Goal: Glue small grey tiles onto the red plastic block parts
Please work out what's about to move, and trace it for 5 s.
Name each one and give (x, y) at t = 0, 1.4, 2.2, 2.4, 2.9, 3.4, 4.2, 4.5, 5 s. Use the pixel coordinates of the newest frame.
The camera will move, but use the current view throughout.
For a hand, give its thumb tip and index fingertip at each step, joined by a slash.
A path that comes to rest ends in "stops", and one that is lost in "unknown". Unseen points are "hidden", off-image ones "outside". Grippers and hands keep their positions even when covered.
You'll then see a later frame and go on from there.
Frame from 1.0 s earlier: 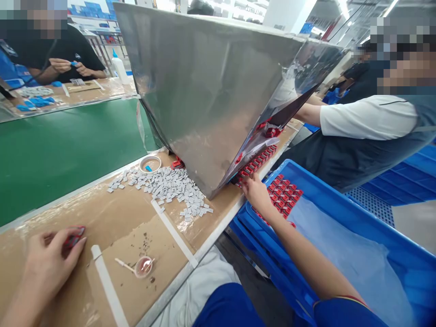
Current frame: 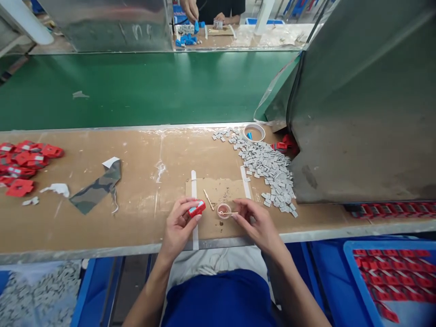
red plastic block: (197, 210) (208, 225) (208, 224) (209, 224) (208, 223) (207, 224) (207, 232) (208, 237) (208, 237)
thin glue applicator stick: (230, 213) (215, 219) (213, 218) (231, 211) stops
small grey tile: hidden hidden hidden hidden hidden hidden (254, 207) (218, 234) (214, 233)
left hand: (199, 215)/(199, 207) (208, 227)/(210, 221) (208, 226)/(209, 221) (205, 226)/(208, 221) (205, 225)/(209, 218) (204, 225)/(208, 214) (202, 232)/(208, 217) (205, 237)/(209, 226) (207, 236)/(211, 231)
right hand: (234, 213)/(231, 204) (220, 221)/(222, 227) (220, 218)/(222, 226) (237, 211)/(237, 217) (264, 197)/(261, 194) (266, 195)/(260, 197) (255, 208)/(251, 209) (221, 234)/(219, 239) (214, 230)/(217, 240)

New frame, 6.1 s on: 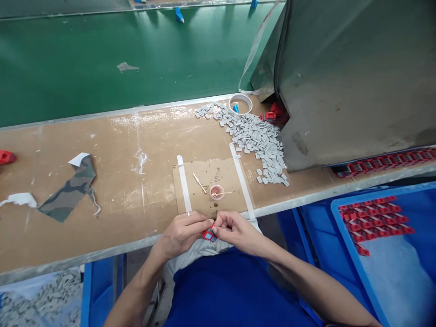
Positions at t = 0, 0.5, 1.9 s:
red plastic block: (209, 233) (216, 231) (229, 245)
left hand: (206, 228)/(217, 225) (214, 242)/(215, 231) (224, 249)/(242, 236)
right hand: (207, 231)/(218, 233) (219, 237)/(212, 224) (238, 244)/(238, 255)

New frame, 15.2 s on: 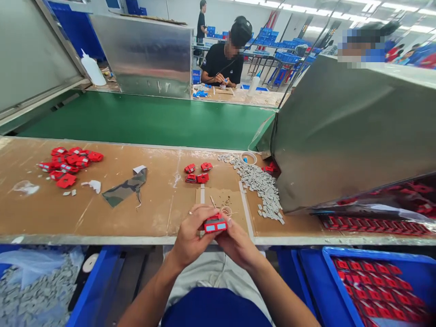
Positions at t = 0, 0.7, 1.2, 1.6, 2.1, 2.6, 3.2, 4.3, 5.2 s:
thin glue applicator stick: hidden (232, 211) (234, 210) (232, 217) (223, 219) (222, 218) (233, 212) stops
small grey tile: hidden hidden hidden hidden hidden hidden hidden (249, 209) (224, 224)
left hand: (219, 233)/(219, 213) (222, 225)/(219, 220) (219, 226)/(218, 217) (219, 228)/(219, 224) (219, 229)/(219, 223) (219, 228)/(219, 223) (218, 228)/(219, 222) (218, 228)/(219, 215) (219, 235)/(219, 225)
right hand: (228, 221)/(205, 216) (234, 210)/(229, 214) (239, 205)/(239, 211) (239, 213)/(241, 218) (229, 218)/(231, 221) (229, 216)/(230, 220) (243, 202)/(238, 198) (253, 209)/(249, 212) (225, 222)/(222, 226)

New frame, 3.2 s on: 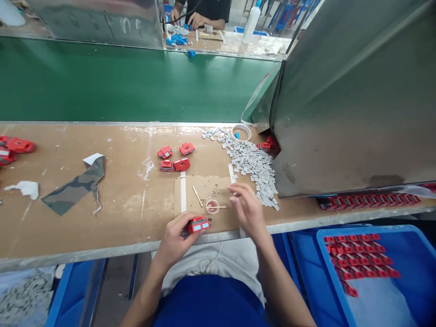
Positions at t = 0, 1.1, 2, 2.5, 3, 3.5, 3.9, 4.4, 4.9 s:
red plastic block: (200, 224) (197, 226) (200, 235) (199, 235) (200, 237) (203, 243) (205, 249) (212, 232) (213, 231)
small grey tile: hidden (239, 198) (206, 228) (206, 229) (205, 230) (208, 239) hidden hidden hidden
left hand: (201, 228)/(201, 221) (200, 231)/(202, 213) (202, 238)/(202, 225) (201, 237)/(203, 226) (200, 236)/(204, 228) (206, 246)/(210, 237) (204, 244)/(213, 246) (209, 247)/(209, 237) (205, 237)/(206, 236)
right hand: (231, 195)/(225, 189) (243, 199)/(238, 202) (207, 225)/(205, 231) (205, 226)/(205, 232) (209, 233)/(205, 241) (208, 240)/(209, 244) (203, 247)/(214, 251) (212, 243)/(209, 230) (211, 239)/(207, 227)

